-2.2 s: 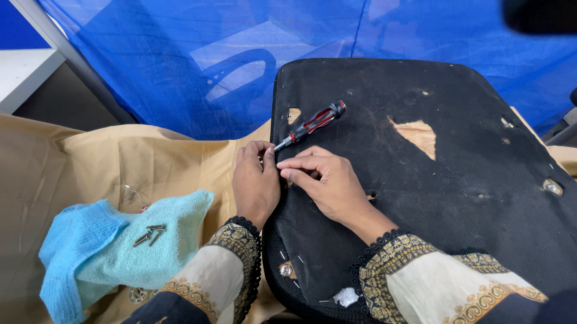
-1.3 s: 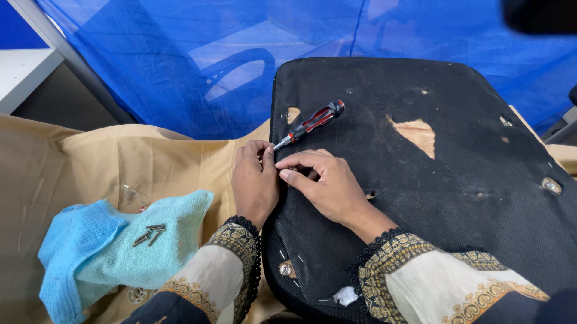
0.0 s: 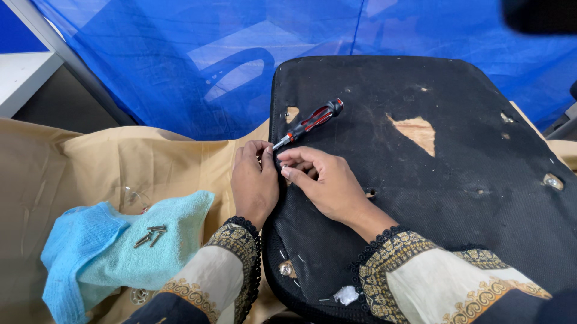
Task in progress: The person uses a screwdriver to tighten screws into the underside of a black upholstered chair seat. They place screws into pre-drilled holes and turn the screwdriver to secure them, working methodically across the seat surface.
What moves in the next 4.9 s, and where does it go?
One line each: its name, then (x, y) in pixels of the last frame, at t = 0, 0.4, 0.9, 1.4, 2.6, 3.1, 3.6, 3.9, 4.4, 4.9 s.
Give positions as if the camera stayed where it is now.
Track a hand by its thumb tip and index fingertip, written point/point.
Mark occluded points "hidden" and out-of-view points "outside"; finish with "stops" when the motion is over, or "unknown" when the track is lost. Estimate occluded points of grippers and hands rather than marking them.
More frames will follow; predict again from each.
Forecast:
right hand: (287, 171)/(282, 157) (288, 174)/(279, 165) (286, 174)/(281, 164) (285, 175)/(278, 164) (282, 176)/(276, 166) (285, 175)/(276, 165) (286, 172)/(278, 164) (290, 178)/(279, 170) (286, 177)/(276, 164) (287, 174)/(279, 160)

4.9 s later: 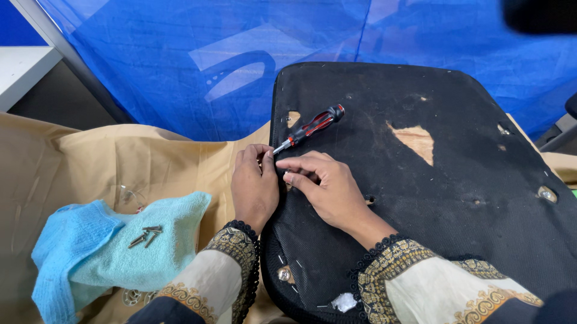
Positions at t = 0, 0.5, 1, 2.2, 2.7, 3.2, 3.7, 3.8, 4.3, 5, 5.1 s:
red and black screwdriver: (308, 130) (308, 130) (309, 129) (255, 152) (260, 155) (261, 150) stops
left hand: (268, 153)/(268, 152) (268, 153)/(268, 153) (268, 152)/(268, 151) (263, 164)/(259, 191) (279, 162)/(270, 187) (273, 164)/(281, 183) (274, 163)/(284, 179) stops

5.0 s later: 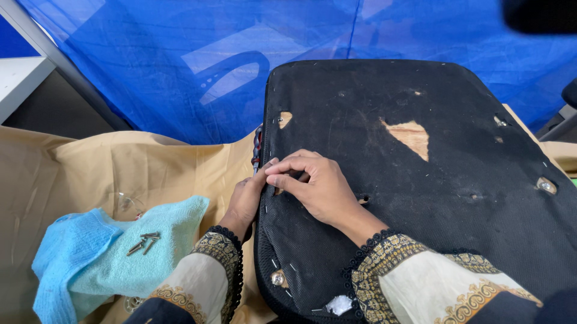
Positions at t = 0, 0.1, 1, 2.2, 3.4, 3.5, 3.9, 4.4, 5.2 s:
left hand: (269, 164)/(280, 177) (269, 164)/(278, 178) (271, 163)/(276, 178) (269, 164)/(278, 174) (268, 164)/(278, 165) (270, 163)/(279, 173) (270, 163)/(280, 173) (269, 165)/(278, 175) (271, 163)/(281, 178)

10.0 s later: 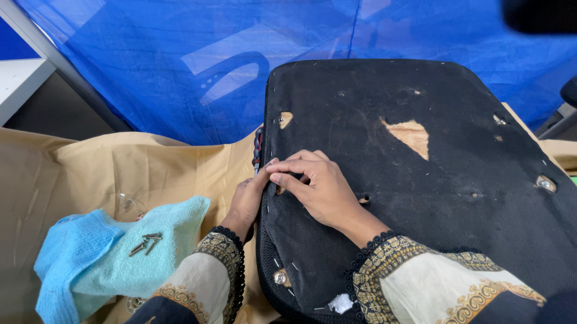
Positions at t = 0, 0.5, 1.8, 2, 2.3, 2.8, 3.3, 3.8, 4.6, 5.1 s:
left hand: (270, 163)/(279, 178) (268, 164)/(279, 172) (269, 163)/(277, 175) (267, 164)/(277, 165) (269, 163)/(279, 182) (270, 162)/(279, 177) (269, 163)/(279, 172) (268, 164)/(277, 175) (269, 162)/(277, 180) (268, 163)/(278, 180)

